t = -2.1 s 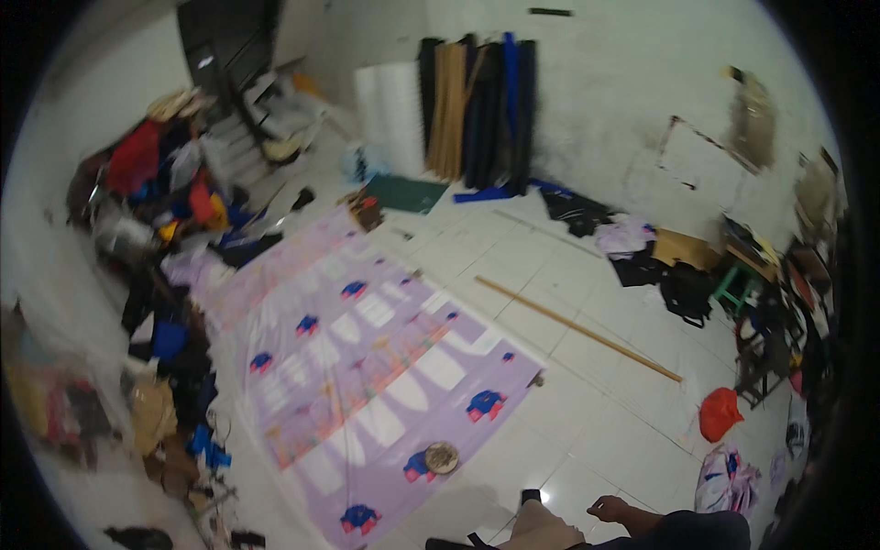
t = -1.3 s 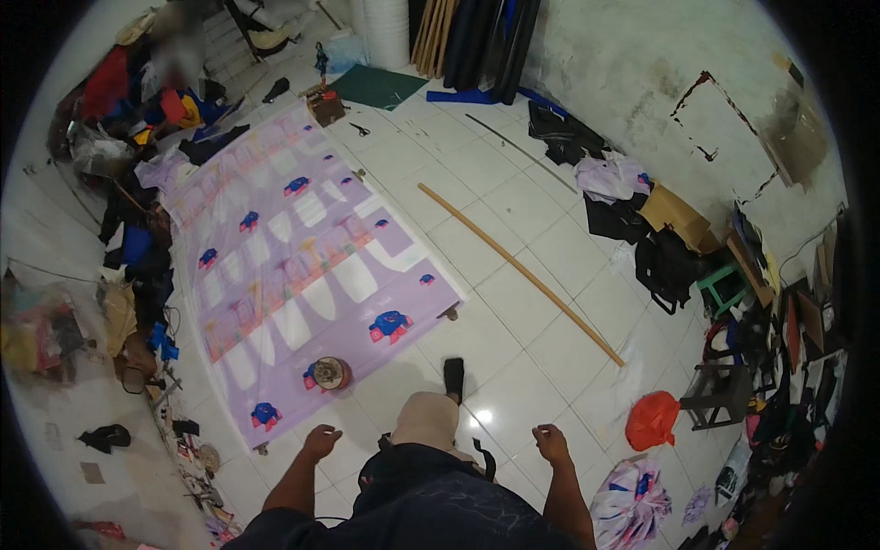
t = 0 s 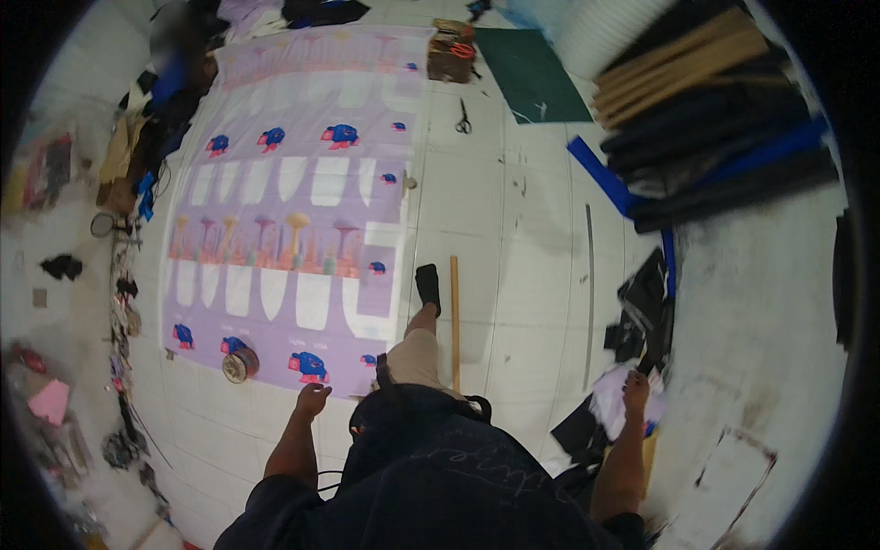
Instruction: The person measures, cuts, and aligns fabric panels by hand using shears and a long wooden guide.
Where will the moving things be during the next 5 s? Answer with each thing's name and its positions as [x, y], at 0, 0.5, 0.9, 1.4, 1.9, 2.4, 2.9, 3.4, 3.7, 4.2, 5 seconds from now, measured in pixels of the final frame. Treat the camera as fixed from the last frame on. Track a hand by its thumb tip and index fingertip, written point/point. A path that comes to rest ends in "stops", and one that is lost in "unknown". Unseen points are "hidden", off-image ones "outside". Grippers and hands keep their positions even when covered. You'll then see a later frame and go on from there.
long brown cardboard tube: [455, 344] [455, 344] [455, 344] [455, 344] [455, 344] [455, 344] [455, 344] [455, 344] [455, 344] [455, 344] [455, 324]
lilac printed fabric sheet: [291, 192] [291, 192] [291, 192] [291, 192] [332, 130] [305, 160] [312, 166] [318, 182] stops
left hand: [329, 388]/[322, 388] [346, 221]/[339, 227] [462, 211]/[455, 220] [529, 156]/[532, 172] [413, 229]/[412, 234] [398, 232]/[392, 236] [429, 267]/[424, 276] [418, 261]/[413, 274] [417, 251]/[410, 266] [417, 250]/[410, 260] [458, 306]/[474, 316]
right hand: [629, 372]/[628, 371] [489, 180]/[487, 177] [509, 90]/[501, 88] [522, 97]/[526, 102] [430, 31]/[430, 22] [346, 108]/[342, 106] [387, 135]/[376, 137] [404, 75]/[401, 65] [396, 132]/[383, 126] [398, 115]/[391, 105] [392, 136]/[382, 132]

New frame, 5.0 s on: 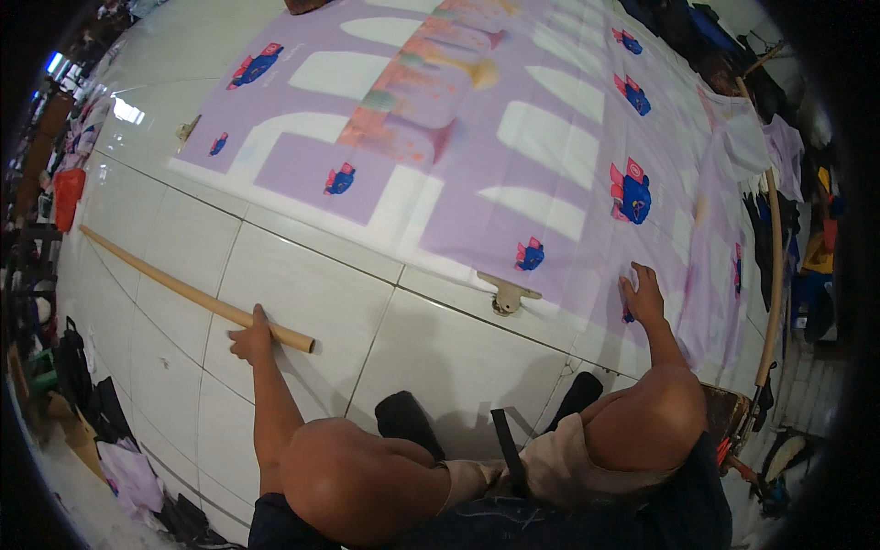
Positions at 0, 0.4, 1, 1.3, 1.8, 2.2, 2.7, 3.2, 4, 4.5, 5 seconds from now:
long brown cardboard tube: [181, 289] [166, 256] [483, 27] [507, 106] [590, 84] [645, 102] [578, 79] [613, 116] [677, 182] [417, 122] [287, 367]
left hand: [255, 314]/[235, 337] [262, 267]/[252, 275] [463, 284]/[452, 245] [341, 260]/[318, 235] [324, 286]/[307, 263] [334, 302]/[304, 266] [333, 310]/[301, 271] [329, 311]/[298, 270] [291, 275]/[273, 261] [330, 300]/[322, 281] [265, 341]/[272, 345]
right hand: [625, 279]/[634, 263] [614, 277]/[622, 252] [589, 225]/[595, 192] [602, 278]/[606, 252] [634, 201]/[640, 182] [651, 166]/[658, 155] [589, 121]/[594, 108] [625, 183]/[632, 164] [664, 237]/[674, 228] [544, 312]/[545, 269] [492, 329]/[493, 346]

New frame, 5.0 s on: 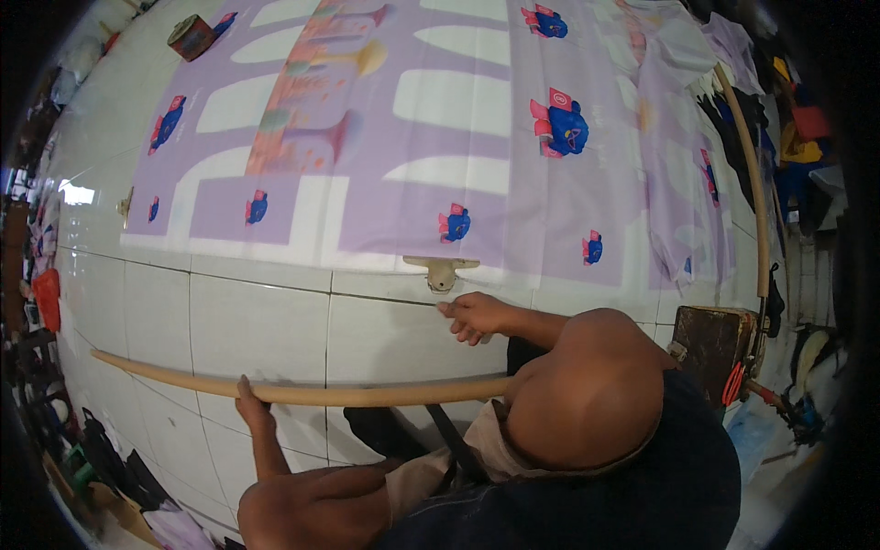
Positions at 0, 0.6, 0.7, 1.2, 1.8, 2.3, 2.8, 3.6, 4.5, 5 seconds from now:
long brown cardboard tube: [268, 393] [268, 363] [274, 357] [274, 383] stops
lilac printed fabric sheet: [474, 89] [474, 89] [474, 89] [474, 89] [463, 122] [460, 139] [471, 139] [475, 110] [459, 86] [459, 86]
large metal bulldog clip: [441, 271] [440, 268] [442, 269] [451, 351] stops
left hand: [240, 375]/[251, 376] [251, 347]/[240, 342] [283, 348]/[270, 342] [256, 344]/[249, 349] [278, 244]/[279, 270] [265, 245]/[270, 253] [288, 257]/[284, 268] [300, 259]/[257, 266] [334, 263]/[304, 242] [339, 262]/[311, 239]
right hand: [440, 309]/[452, 324] [443, 268]/[448, 278] [445, 274]/[453, 281] [520, 317]/[524, 295] [604, 227]/[607, 220] [597, 275]/[592, 258] [584, 293]/[582, 276] [585, 295]/[586, 282] [513, 268]/[513, 237] [501, 255]/[500, 226]

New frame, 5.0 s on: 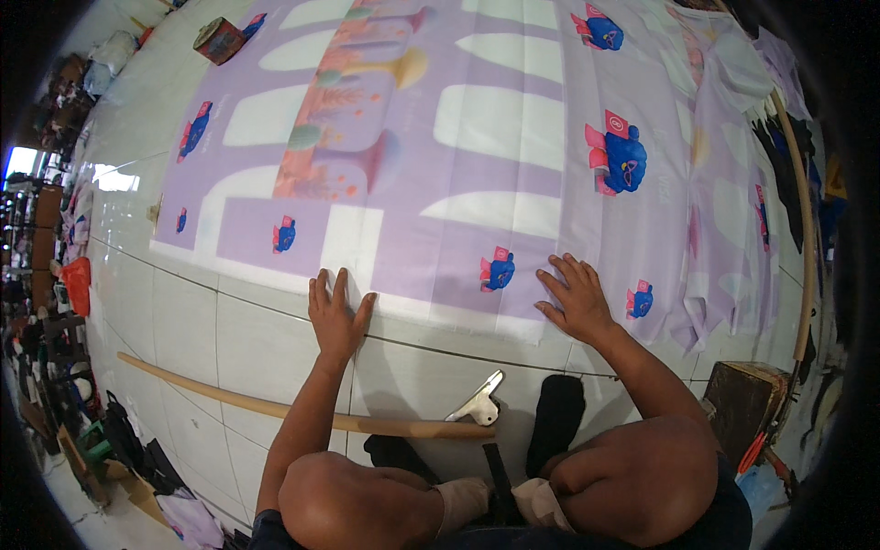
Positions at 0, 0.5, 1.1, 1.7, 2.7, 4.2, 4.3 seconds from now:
lilac printed fabric sheet: [509, 110] [512, 110] [516, 133] [529, 140] [535, 173] [528, 143] [527, 141]
left hand: [370, 298]/[341, 272] [355, 236]/[329, 202] [363, 234]/[341, 192] [509, 333]/[524, 288] [502, 331]/[512, 300] [505, 324]/[513, 308] [505, 325]/[514, 307]
right hand: [542, 306]/[544, 274] [543, 182]/[544, 152] [548, 178]/[554, 148] [550, 193]/[560, 159] [573, 299]/[577, 294] [539, 336]/[536, 315] [540, 336]/[537, 315]

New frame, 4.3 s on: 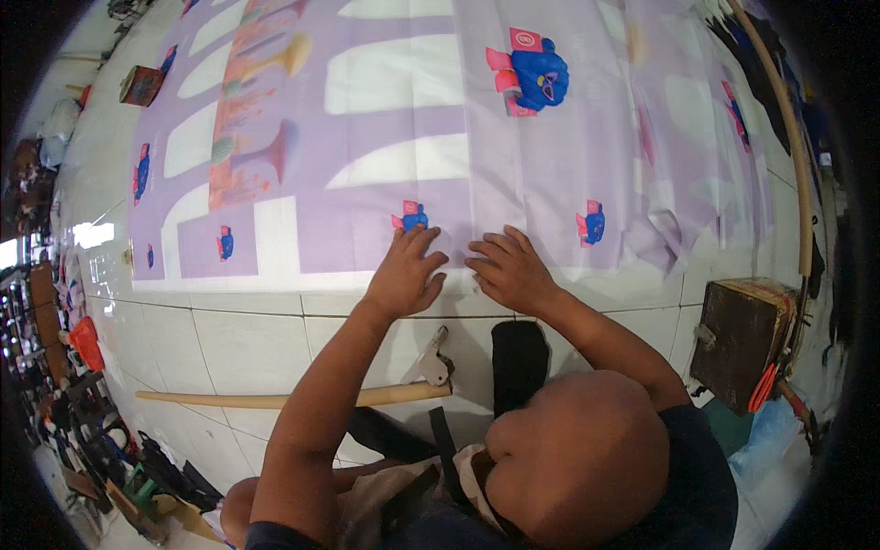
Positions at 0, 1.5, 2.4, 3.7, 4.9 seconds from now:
lilac printed fabric sheet: [417, 85] [402, 33] stops
large metal bulldog clip: [433, 362] [433, 362] [435, 346] [396, 313] [424, 287]
left hand: [438, 278]/[443, 259] [429, 277]/[427, 249] [440, 372]/[446, 343] [398, 330]/[398, 330] [281, 382]/[262, 405]
right hand: [481, 283]/[472, 261] [444, 204]/[431, 185] [441, 200]/[429, 183] [447, 199]/[433, 180] [432, 203]/[422, 184]

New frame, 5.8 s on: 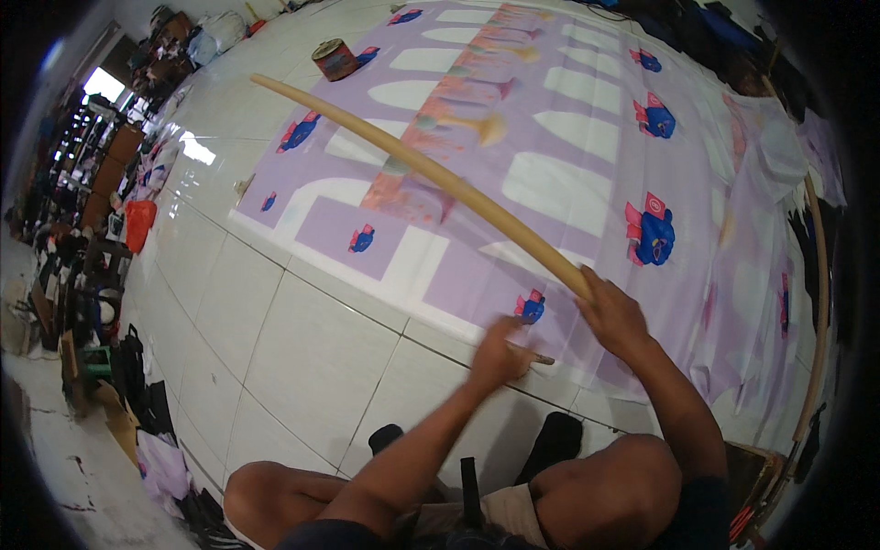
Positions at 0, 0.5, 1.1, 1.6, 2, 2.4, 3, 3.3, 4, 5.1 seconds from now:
long brown cardboard tube: [481, 203] [503, 290] [628, 217] [579, 212] [687, 203] [580, 174] [667, 145] [575, 124] [580, 178] [549, 261]
left hand: [520, 336]/[509, 318] [409, 302]/[383, 288] [412, 300]/[385, 286] [414, 277]/[389, 260] [480, 220]/[457, 199] [485, 220]/[461, 198] [487, 226]/[465, 202] [483, 226]/[461, 203] [481, 226]/[459, 202] [376, 284]/[367, 294]
right hand: [574, 307]/[578, 272] [578, 357]/[583, 332] [646, 292]/[655, 275] [609, 269]/[614, 244] [683, 233]/[693, 219] [592, 195]/[593, 175] [664, 160]/[673, 150] [585, 139]/[587, 124] [613, 233]/[617, 211] [573, 319]/[580, 293]

